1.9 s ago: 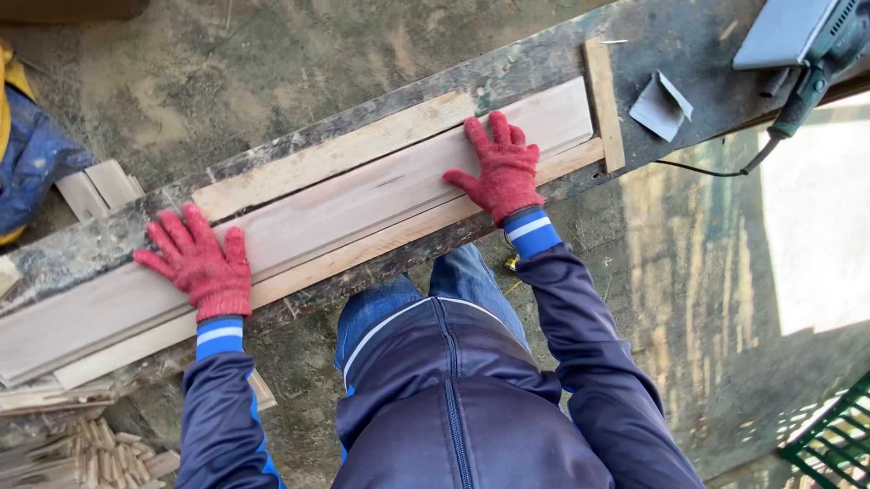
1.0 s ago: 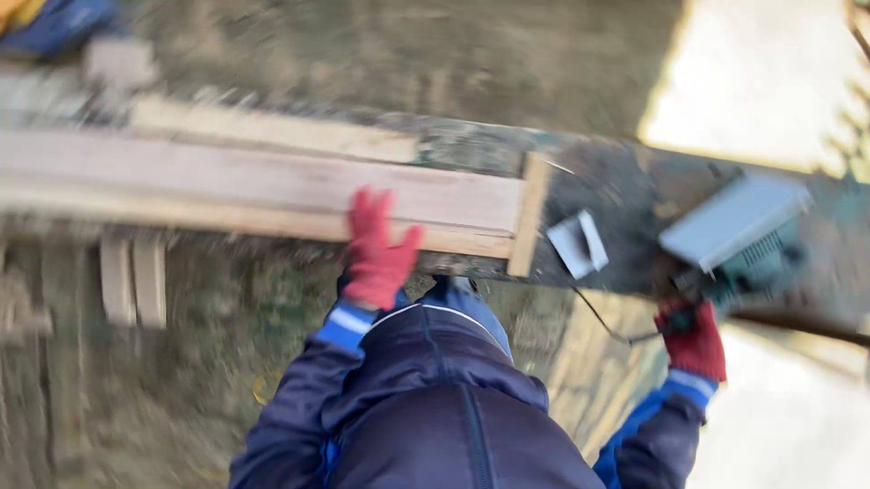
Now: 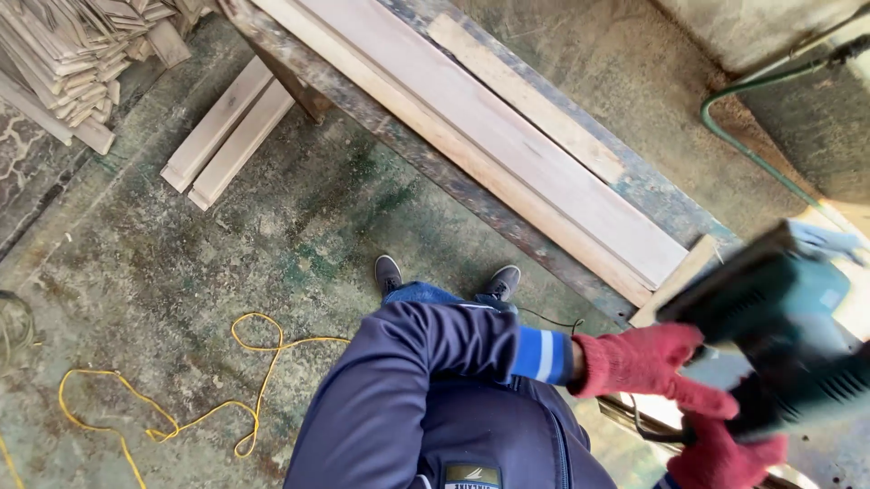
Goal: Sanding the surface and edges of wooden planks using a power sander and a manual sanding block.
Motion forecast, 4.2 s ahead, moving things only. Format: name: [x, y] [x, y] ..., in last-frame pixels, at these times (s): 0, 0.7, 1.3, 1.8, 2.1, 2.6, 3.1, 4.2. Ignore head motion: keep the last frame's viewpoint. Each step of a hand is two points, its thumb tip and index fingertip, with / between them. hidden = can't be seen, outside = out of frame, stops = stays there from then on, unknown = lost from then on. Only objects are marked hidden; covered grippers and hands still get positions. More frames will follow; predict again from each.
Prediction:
teal power sander: [775, 333] [441, 131] [449, 109] [450, 120] [444, 125] [401, 117] [324, 82] [295, 87]
left hand: [707, 402]/[707, 341] [435, 152]/[467, 142] [482, 129]/[493, 141] [498, 144]/[509, 161] [499, 139]/[503, 161] [431, 112]/[453, 131] [350, 67]/[381, 101] [312, 73]/[350, 101]
right hand: [699, 409]/[741, 395] [457, 230]/[478, 190] [478, 185]/[507, 164] [480, 181]/[503, 171] [469, 184]/[493, 169] [445, 174]/[468, 161] [366, 131]/[389, 120] [357, 144]/[367, 116]

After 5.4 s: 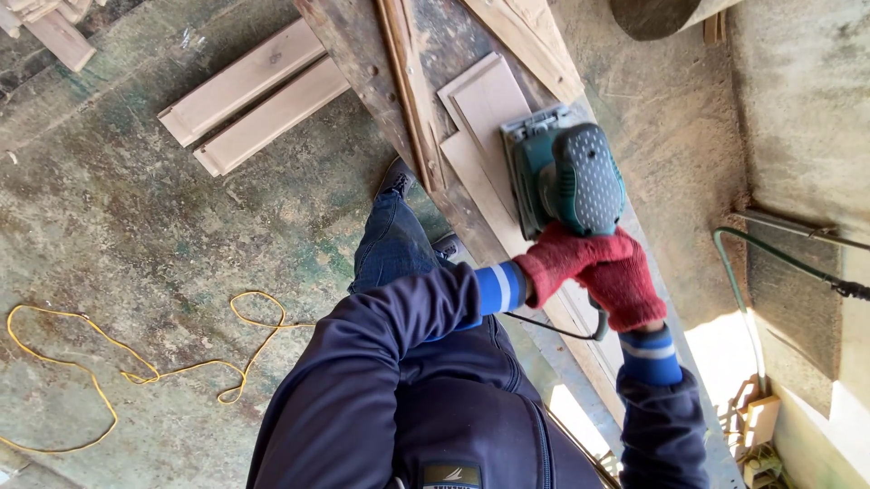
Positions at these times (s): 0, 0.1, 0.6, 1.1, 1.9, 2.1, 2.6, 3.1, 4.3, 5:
teal power sander: [567, 177] [579, 192] [631, 257] [569, 186] [646, 199] [716, 376] outside outside [579, 256] [505, 218]
long pale grooved wooden plank: [564, 255] [564, 255] [564, 255] [564, 255] [564, 255] [564, 255] [534, 286] [536, 285] [517, 248] [517, 248]
left hand: [639, 243]/[610, 238] [650, 259]/[618, 250] [706, 332]/[663, 305] [642, 248]/[615, 232] [529, 322]/[525, 308] [600, 316]/[617, 304] [608, 379]/[645, 362] [602, 379]/[632, 367] [661, 343]/[632, 310] [582, 281]/[549, 254]
right hand: [561, 262]/[580, 247] [573, 275]/[590, 259] [626, 331]/[638, 316] [576, 252]/[586, 238] [599, 300]/[621, 273] [653, 428]/[666, 425] outside outside [567, 323]/[589, 294] [512, 283]/[528, 261]

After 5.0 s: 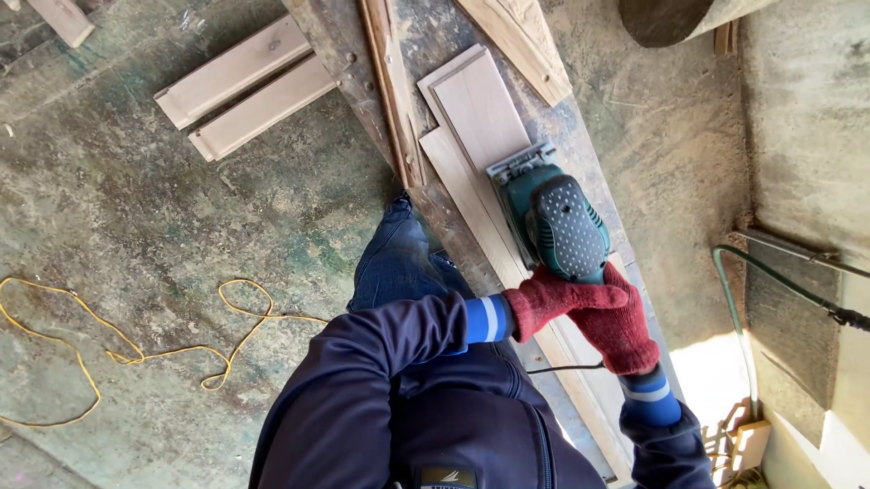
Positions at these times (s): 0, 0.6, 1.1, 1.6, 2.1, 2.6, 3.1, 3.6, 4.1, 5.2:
teal power sander: [555, 217] [488, 93] [531, 171] [498, 70] [538, 138] [611, 239] [588, 219] [557, 155] [558, 200] [618, 319]
left hand: [634, 291]/[595, 263] [557, 174]/[552, 145] [591, 242]/[575, 220] [590, 148]/[559, 127] [588, 221]/[583, 220] [638, 327]/[636, 310] [610, 300]/[603, 293] [577, 236]/[565, 228] [499, 210]/[497, 203] [471, 175]/[490, 155]
right hand: [555, 285]/[574, 265] [501, 197]/[516, 156] [532, 264]/[548, 213] [500, 172]/[513, 137] [537, 214]/[548, 213] [575, 310]/[603, 304] [553, 280]/[576, 281] [555, 202]/[546, 203] [506, 240]/[531, 256] [570, 343]/[583, 359]

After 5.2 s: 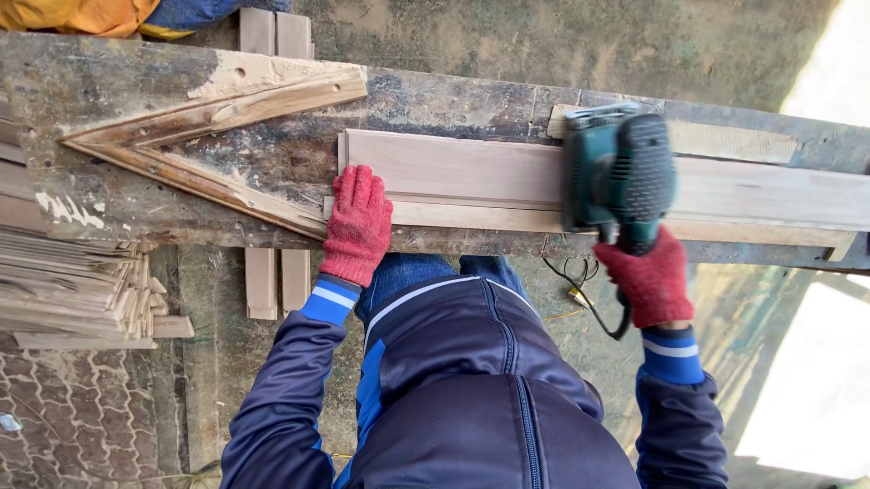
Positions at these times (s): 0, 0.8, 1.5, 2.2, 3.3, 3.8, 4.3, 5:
teal power sander: [618, 174] [579, 183] [574, 199] [549, 183] outside [813, 226] [727, 207] [622, 171]
long pale grooved wooden plank: [625, 185] [625, 185] [625, 185] [625, 185] [635, 174] [625, 169] [604, 177] [608, 177]
left hand: [389, 202]/[379, 178] [370, 202]/[364, 185] [365, 209]/[358, 192] [377, 201]/[373, 186] [565, 177]/[564, 133] [539, 154]/[533, 113] [514, 113]/[474, 78] [493, 111]/[473, 77]
right hand: [596, 244]/[623, 239] [572, 258]/[600, 240] [575, 278]/[595, 261] [563, 259]/[585, 231] [843, 340]/[849, 329] [803, 292]/[807, 279] [765, 274]/[772, 247] [671, 244]/[672, 209]

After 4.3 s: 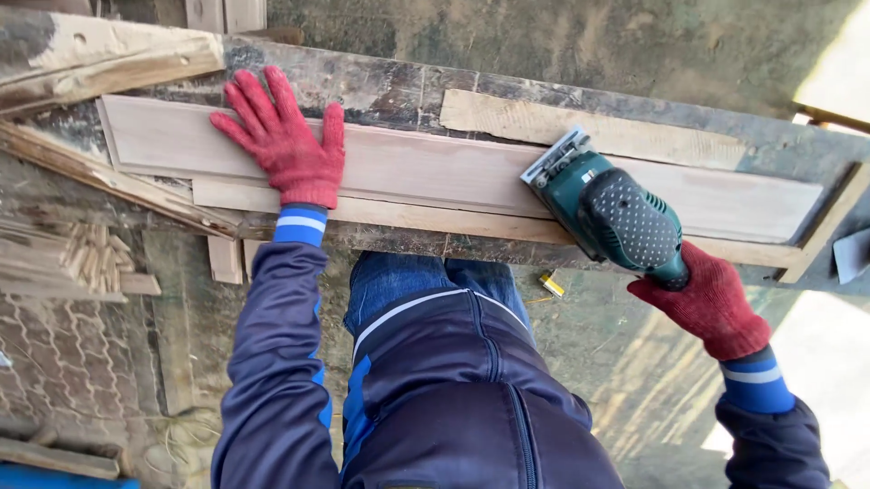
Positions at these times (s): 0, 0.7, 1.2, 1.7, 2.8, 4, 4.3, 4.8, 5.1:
teal power sander: [606, 206] [442, 171] [528, 175] [707, 223] [369, 146] [793, 213] [661, 177] [560, 168] [720, 171]
long pale grooved wooden plank: [455, 171] [459, 171] [453, 169] [447, 174] [490, 144] [453, 151] [450, 149] [461, 144] [458, 143]
left hand: [337, 100]/[266, 64] [318, 98]/[268, 62] [316, 103]/[267, 67] [319, 99]/[271, 62] [275, 102]/[225, 62] [361, 99]/[327, 64] [416, 105]/[375, 75] [421, 112]/[381, 83] [424, 108]/[382, 79]
right hand: [638, 291]/[653, 258] [493, 260]/[499, 217] [562, 265]/[577, 223] [677, 302]/[699, 286] [401, 231]/[426, 204] [747, 283]/[766, 270] [654, 265]/[676, 232] [580, 244]/[605, 219] [694, 243]/[724, 237]

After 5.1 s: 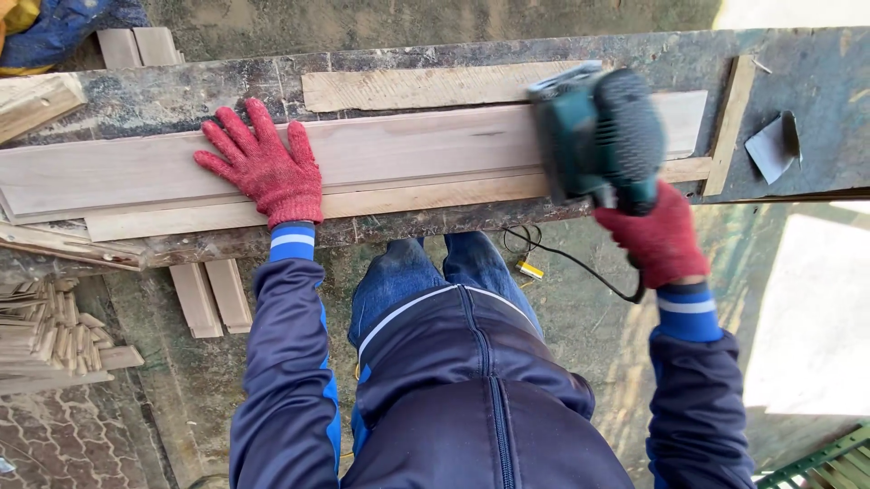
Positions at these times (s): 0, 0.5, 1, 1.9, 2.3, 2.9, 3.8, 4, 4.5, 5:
teal power sander: [601, 136] [591, 122] [444, 141] [414, 145] [386, 129] [477, 147] [370, 135] [439, 133] [505, 158] [381, 168]
long pale grooved wooden plank: [353, 153] [352, 156] [245, 150] stops
left hand: [301, 123]/[252, 101] [327, 141]/[285, 123] [517, 201]/[478, 189] [482, 165]/[498, 154] [430, 141]/[463, 128] [542, 173]/[536, 162] [454, 151]/[453, 142] [529, 158]/[510, 155] [560, 197]/[563, 184] [526, 200]/[529, 183]
right hand: [594, 212]/[623, 202] [592, 187]/[617, 176] [502, 197]/[517, 178] [479, 193]/[486, 162] [449, 168]/[450, 147] [539, 214]/[545, 182] [439, 173]/[446, 160] [498, 201]/[492, 161] [546, 234]/[547, 200] [440, 207]/[451, 190]

